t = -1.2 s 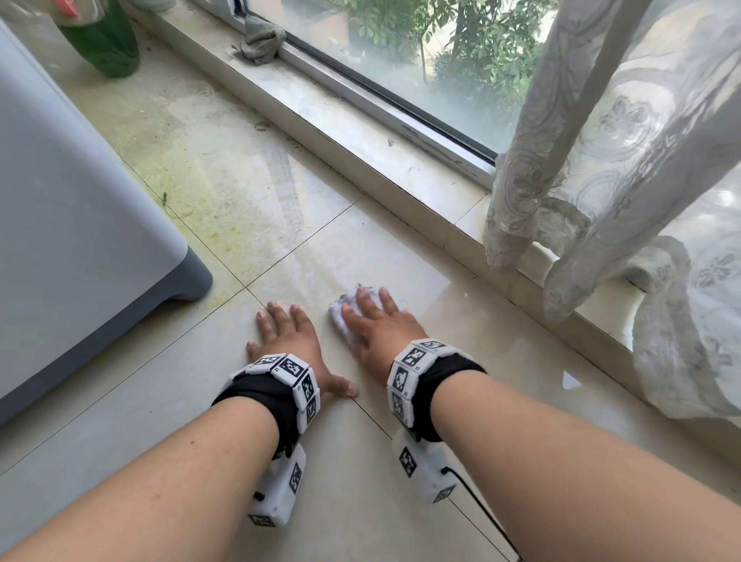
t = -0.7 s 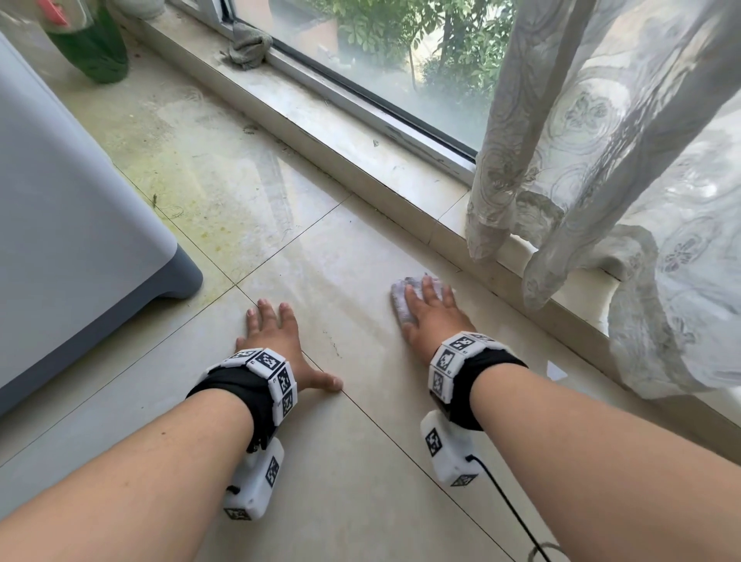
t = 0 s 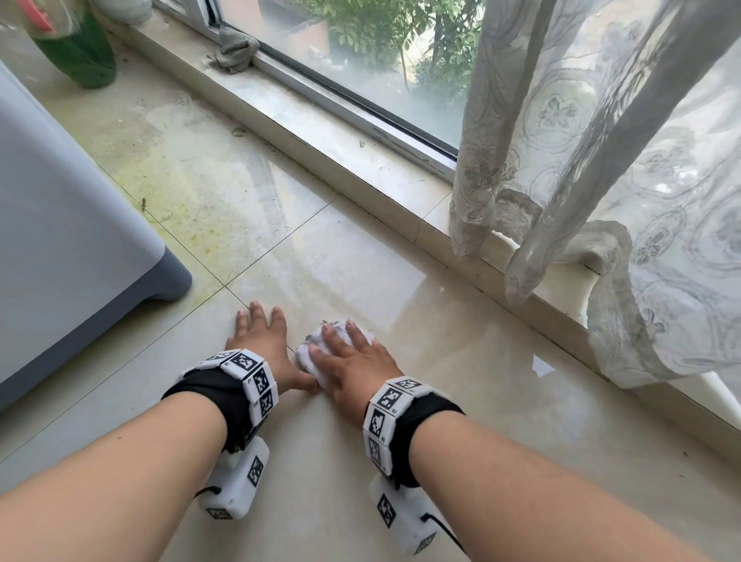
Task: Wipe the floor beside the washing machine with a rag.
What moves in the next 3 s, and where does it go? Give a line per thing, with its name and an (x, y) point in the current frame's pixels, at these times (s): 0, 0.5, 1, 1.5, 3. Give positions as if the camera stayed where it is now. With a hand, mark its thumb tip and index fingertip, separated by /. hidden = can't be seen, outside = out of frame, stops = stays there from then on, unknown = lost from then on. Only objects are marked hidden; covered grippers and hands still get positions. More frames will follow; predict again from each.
small white rag: (330, 344) (343, 362) (351, 348) (379, 318) outside
left hand: (318, 380)/(277, 301) (332, 361)/(314, 334) (336, 331)/(333, 330) (354, 286)/(349, 284) outside
right hand: (324, 375)/(307, 340) (366, 375)/(364, 336) (371, 358)/(374, 323) (394, 331)/(401, 334) outside

